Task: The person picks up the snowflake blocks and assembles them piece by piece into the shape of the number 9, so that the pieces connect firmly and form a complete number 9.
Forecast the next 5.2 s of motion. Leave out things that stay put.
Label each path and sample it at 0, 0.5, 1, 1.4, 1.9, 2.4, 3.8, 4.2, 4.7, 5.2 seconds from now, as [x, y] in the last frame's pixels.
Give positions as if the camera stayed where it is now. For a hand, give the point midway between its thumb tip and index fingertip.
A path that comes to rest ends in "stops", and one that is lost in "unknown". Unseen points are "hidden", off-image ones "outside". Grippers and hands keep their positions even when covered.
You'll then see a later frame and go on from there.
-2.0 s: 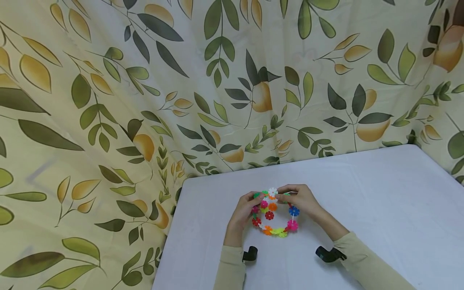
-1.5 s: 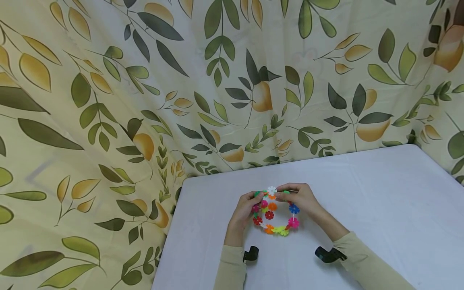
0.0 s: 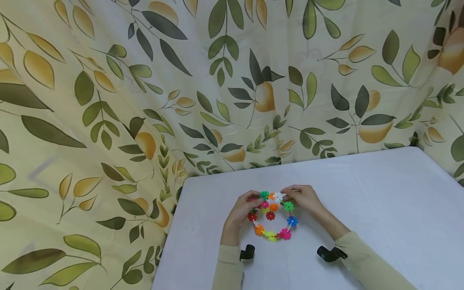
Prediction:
orange snowflake block: [272, 197] [272, 197] [271, 197] [275, 184] [268, 186] [269, 187] [267, 190] [265, 190] stops
right hand: [291, 192] [285, 195] [287, 195] [284, 181] [277, 183] [275, 186] [273, 186] [273, 187] [272, 188] [282, 198]

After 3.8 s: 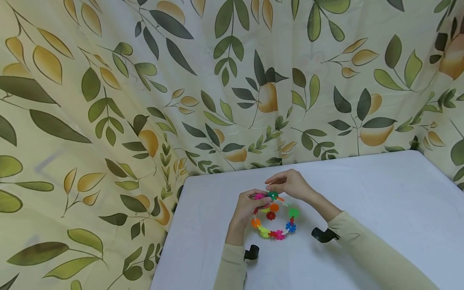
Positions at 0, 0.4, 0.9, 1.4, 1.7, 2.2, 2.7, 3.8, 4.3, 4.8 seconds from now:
multicolored snowflake block ring: [275, 217] [272, 217] [268, 218] [265, 218] [264, 218] [265, 218] [265, 218] [265, 218] [264, 221] [262, 223]
orange snowflake block: [274, 207] [274, 207] [274, 207] [274, 207] [272, 205] [273, 196] [265, 181] [261, 186] [262, 189] [259, 191]
left hand: [277, 195] [276, 196] [273, 197] [271, 197] [267, 195] [273, 193] [272, 192] [272, 192] [273, 194] [270, 197]
right hand: [275, 186] [274, 187] [273, 187] [283, 198] [284, 203] [283, 194] [276, 179] [272, 184] [272, 186] [275, 187]

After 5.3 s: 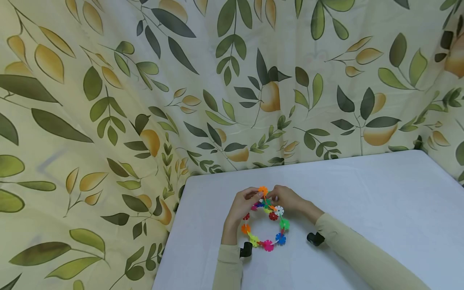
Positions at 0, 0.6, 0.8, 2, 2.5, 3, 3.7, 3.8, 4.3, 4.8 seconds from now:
pink snowflake block: hidden [272, 190] [274, 189] [277, 186] [274, 185] [271, 186] [265, 185] [263, 186] [266, 186] [267, 186]
right hand: [277, 202] [282, 190] [283, 187] [285, 183] [281, 185] [280, 186] [279, 186] [280, 192] [278, 204] [286, 197]

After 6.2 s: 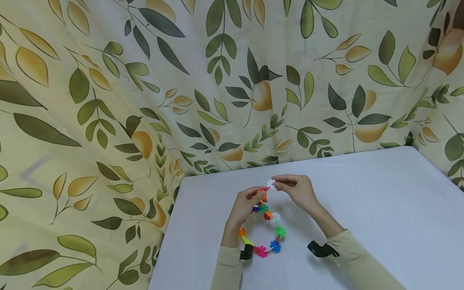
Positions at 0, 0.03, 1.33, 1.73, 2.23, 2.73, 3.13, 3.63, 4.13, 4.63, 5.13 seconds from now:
multicolored snowflake block ring: [262, 230] [262, 230] [258, 232] [259, 233] [259, 235] [260, 237] [261, 239] [262, 240] [263, 242] stops
orange snowflake block: [263, 197] [263, 197] [258, 197] [252, 196] [256, 202] [256, 202] [256, 204] [257, 205] [260, 206] stops
pink snowflake block: [266, 189] [266, 189] [260, 191] hidden hidden hidden [259, 197] [260, 198] [263, 198] stops
white snowflake block: [271, 184] [271, 184] [264, 185] [258, 185] [258, 187] [260, 188] [261, 189] [261, 190] [264, 190] stops
red snowflake block: [268, 216] [268, 216] [268, 216] [268, 216] [269, 210] [270, 205] [269, 191] [269, 190] stops
right hand: [282, 181] [282, 181] [279, 190] [277, 209] [279, 213] [278, 203] [280, 191] [281, 190] [280, 187] [278, 184] [277, 187]

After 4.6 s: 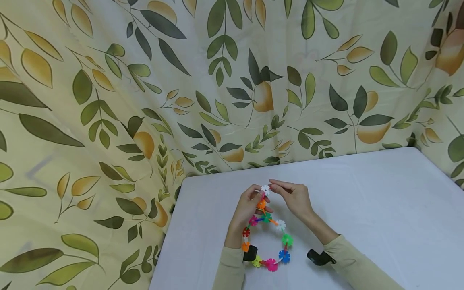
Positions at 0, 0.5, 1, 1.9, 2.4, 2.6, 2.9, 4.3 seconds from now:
orange snowflake block: [262, 205] [262, 207] [255, 207] [255, 208] [257, 209] [258, 209] [258, 209] [254, 210]
white snowflake block: [265, 190] [265, 191] [258, 191] [256, 191] [257, 192] [259, 192] [260, 192] hidden
yellow snowflake block: hidden hidden [263, 212] [268, 209] [274, 190] [274, 189] [276, 188] [266, 191]
right hand: [279, 184] [277, 188] [276, 196] [276, 205] [284, 187] [285, 186] [286, 186] [275, 193]

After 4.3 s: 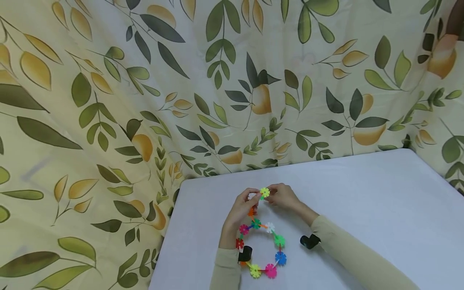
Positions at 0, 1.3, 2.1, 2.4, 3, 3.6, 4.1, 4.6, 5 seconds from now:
multicolored snowflake block ring: [260, 248] [261, 254] [264, 255] [264, 256] [268, 257] [269, 260] [271, 258] [276, 250] [279, 246]
orange snowflake block: [252, 212] [251, 217] [253, 218] [254, 218] [255, 218] [258, 221] [267, 220] [276, 212] [281, 209]
pink snowflake block: hidden hidden hidden hidden hidden hidden [269, 211] [279, 204] [284, 202]
white snowflake block: hidden hidden hidden hidden hidden [265, 210] [270, 204] [281, 199] [287, 196]
red snowflake block: hidden hidden hidden hidden hidden [270, 206] [277, 203] [287, 198] [294, 195]
yellow snowflake block: [265, 193] [264, 195] [265, 195] [266, 197] [267, 196] [276, 203] [285, 202] [296, 197] [303, 196]
green snowflake block: hidden [272, 193] [272, 198] [273, 199] [273, 198] hidden hidden [299, 202] [306, 201]
left hand: [269, 194] [268, 194] [270, 194] [271, 195] [272, 196] [281, 200] [271, 211] [265, 244] [266, 242]
right hand: [273, 195] [282, 194] [280, 198] [281, 199] [280, 200] [287, 204] [296, 202] [307, 197] [313, 197]

